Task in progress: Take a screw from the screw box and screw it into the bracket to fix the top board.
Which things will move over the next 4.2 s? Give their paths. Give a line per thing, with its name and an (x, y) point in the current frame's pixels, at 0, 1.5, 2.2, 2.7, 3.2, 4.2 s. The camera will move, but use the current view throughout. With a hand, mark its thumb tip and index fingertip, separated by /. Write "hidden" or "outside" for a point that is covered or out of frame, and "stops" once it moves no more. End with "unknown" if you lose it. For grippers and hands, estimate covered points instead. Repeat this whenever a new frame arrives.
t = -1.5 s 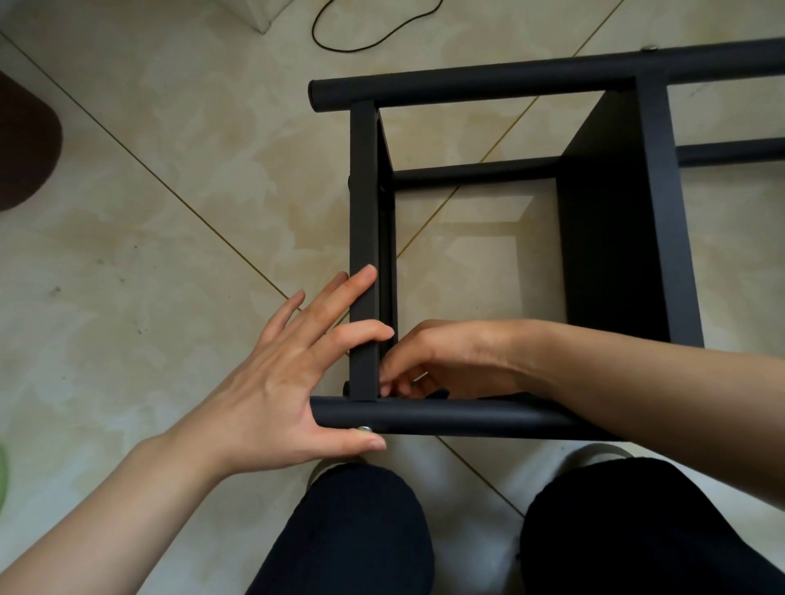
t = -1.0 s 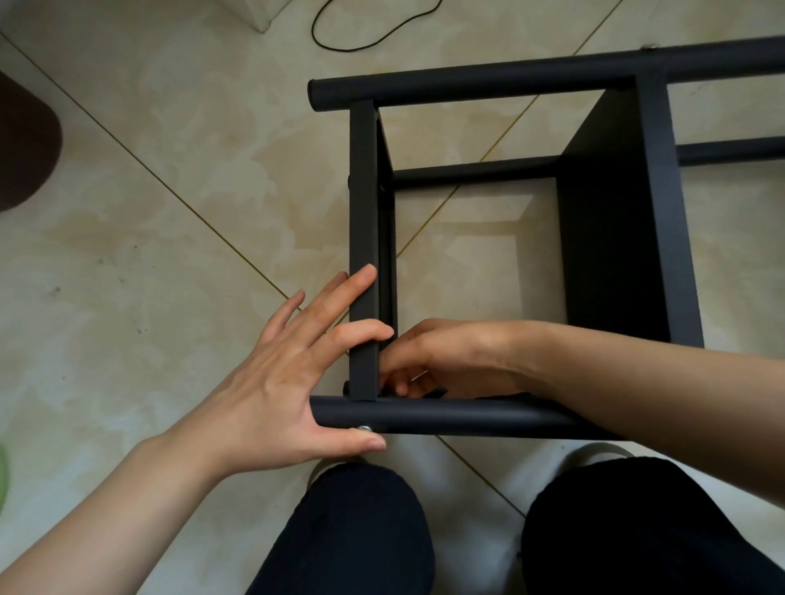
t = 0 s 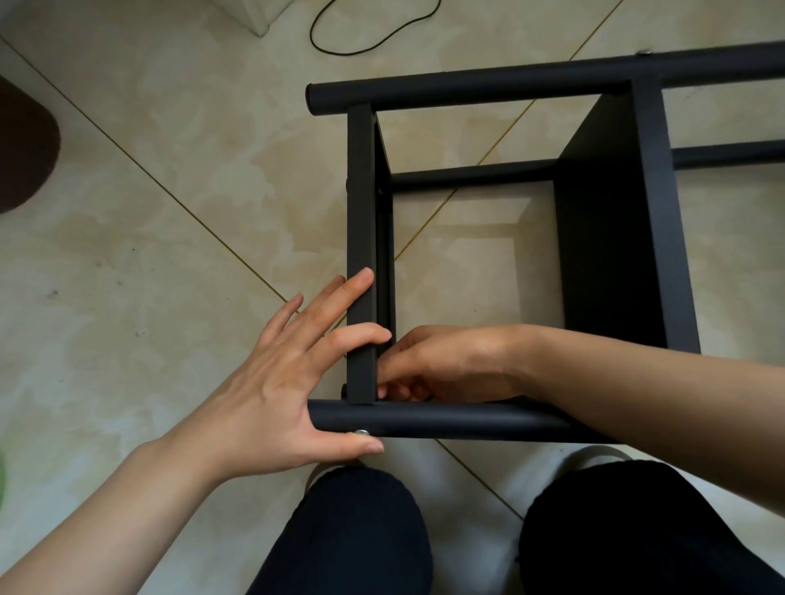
black three-tier shelf rack: (611, 248) (673, 276) (706, 275) hidden hidden hidden
left hand: (385, 444)/(392, 331) (376, 435)/(326, 349) (348, 365)/(376, 358) unknown
right hand: (366, 388)/(380, 398) (457, 408)/(472, 414) (462, 393)/(510, 397) (610, 372)/(604, 367) unknown

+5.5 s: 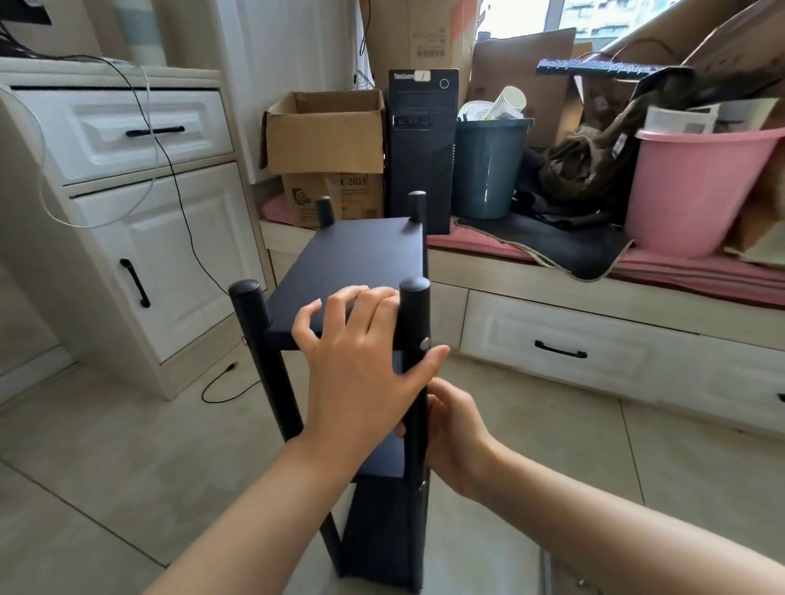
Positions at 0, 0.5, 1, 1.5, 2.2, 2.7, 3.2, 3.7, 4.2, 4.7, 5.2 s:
black three-tier shelf rack: (368, 399) (366, 403) (375, 413) (355, 406) (410, 392) (417, 406) (443, 408) (436, 405) (440, 400) (433, 413) (428, 410)
left hand: (439, 343)/(400, 311) (387, 357)/(385, 327) (343, 357)/(338, 349) (222, 284)/(225, 299) (317, 324)/(294, 281) (325, 328)/(283, 264) (488, 355)/(470, 294) (494, 361)/(471, 308) (414, 348)/(384, 255) (423, 353)/(464, 293) (432, 347)/(454, 300)
right hand: (409, 381)/(395, 404) (424, 351)/(413, 359) (469, 317)/(491, 297) (447, 323)/(454, 316) (504, 320)/(508, 312) (472, 394)/(472, 370) (545, 327)/(534, 353) (514, 315)/(515, 307) (488, 354)/(491, 336) (470, 380)/(471, 365) (470, 389)/(465, 369)

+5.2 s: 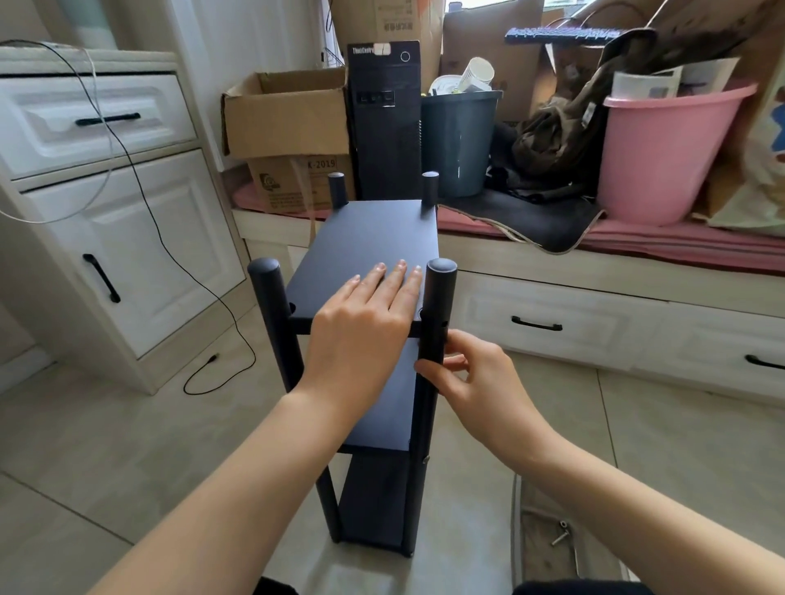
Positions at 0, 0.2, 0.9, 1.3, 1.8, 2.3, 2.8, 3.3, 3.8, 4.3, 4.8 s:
black three-tier shelf rack: (370, 383) (373, 381) (375, 383) (393, 378) (414, 376) (425, 371) (432, 358) (432, 353) (425, 368) (407, 383) (403, 372)
silver screw: (559, 537) (559, 537) (559, 537) (559, 537) (559, 537) (559, 537) (547, 520) (535, 503) (522, 486) (504, 353) (498, 309)
left hand: (381, 323)/(399, 274) (387, 315)/(404, 272) (415, 329)/(428, 276) (465, 320)/(442, 279) (474, 311)/(446, 274) (472, 331)/(434, 281) (476, 326)/(436, 285) (476, 326)/(436, 286) (482, 336)/(452, 283) (480, 342)/(484, 332) (468, 327)/(464, 310)
right hand: (416, 361)/(410, 342) (417, 360)/(416, 344) (417, 358)/(415, 342) (440, 350)/(438, 345) (512, 401)/(504, 385) (536, 493)/(538, 488) (557, 528)/(550, 529) (546, 523)/(542, 523) (526, 486)/(531, 488) (501, 351)/(499, 364) (501, 316)/(503, 322)

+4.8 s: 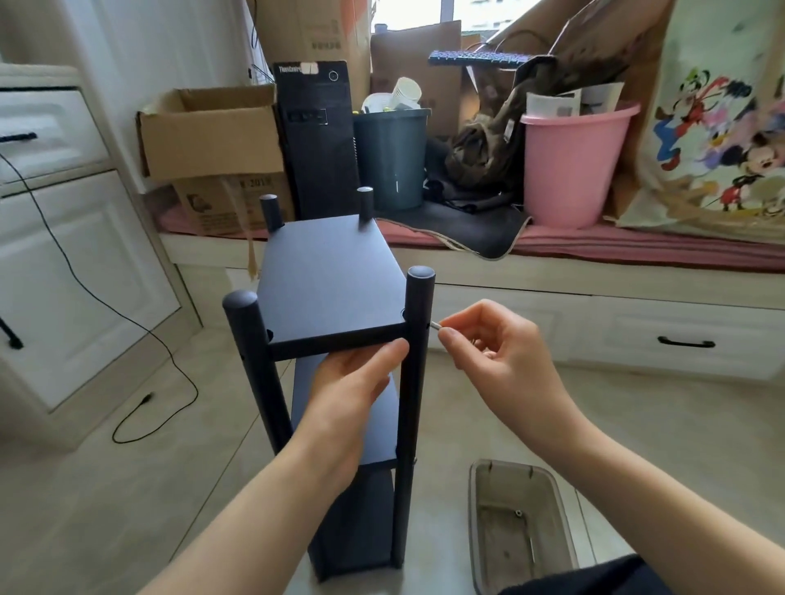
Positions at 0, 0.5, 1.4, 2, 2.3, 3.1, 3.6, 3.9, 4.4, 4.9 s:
left hand: (409, 345)/(406, 326) (414, 333)/(417, 315) (410, 336)/(409, 318) stops

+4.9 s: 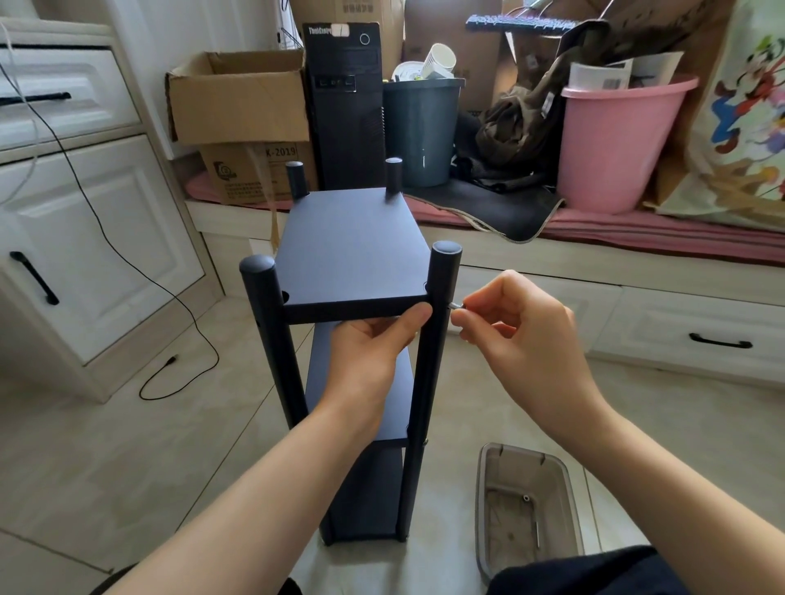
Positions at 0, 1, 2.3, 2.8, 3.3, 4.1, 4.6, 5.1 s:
left hand: (429, 306)/(424, 294) (417, 304)/(415, 268) (426, 289)/(415, 271) (427, 288)/(418, 270) (426, 313)/(431, 325) (430, 300)/(428, 292) (430, 300)/(427, 294) (429, 302)/(431, 301)

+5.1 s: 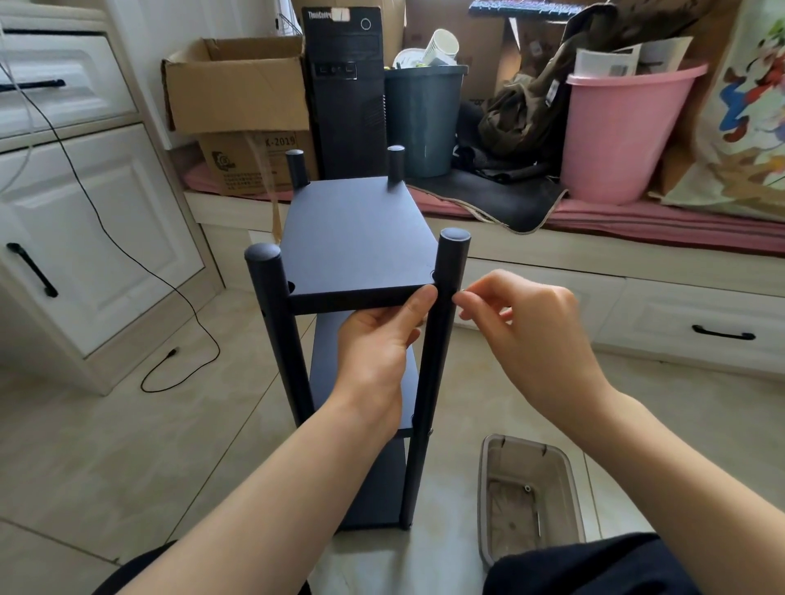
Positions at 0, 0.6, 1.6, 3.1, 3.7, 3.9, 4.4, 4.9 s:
left hand: (435, 293)/(437, 291) (434, 289)/(433, 281) (428, 291)/(431, 287) (424, 294)/(427, 288) (423, 294)/(425, 287) (423, 294)/(427, 289) (421, 294)/(420, 287) (425, 306)/(423, 336)
right hand: (457, 292)/(463, 303) (457, 294)/(469, 305) (452, 296)/(459, 301) (458, 282)/(459, 318) (450, 296)/(463, 316) (449, 288)/(456, 326) (446, 293)/(457, 318) (457, 294)/(449, 325)

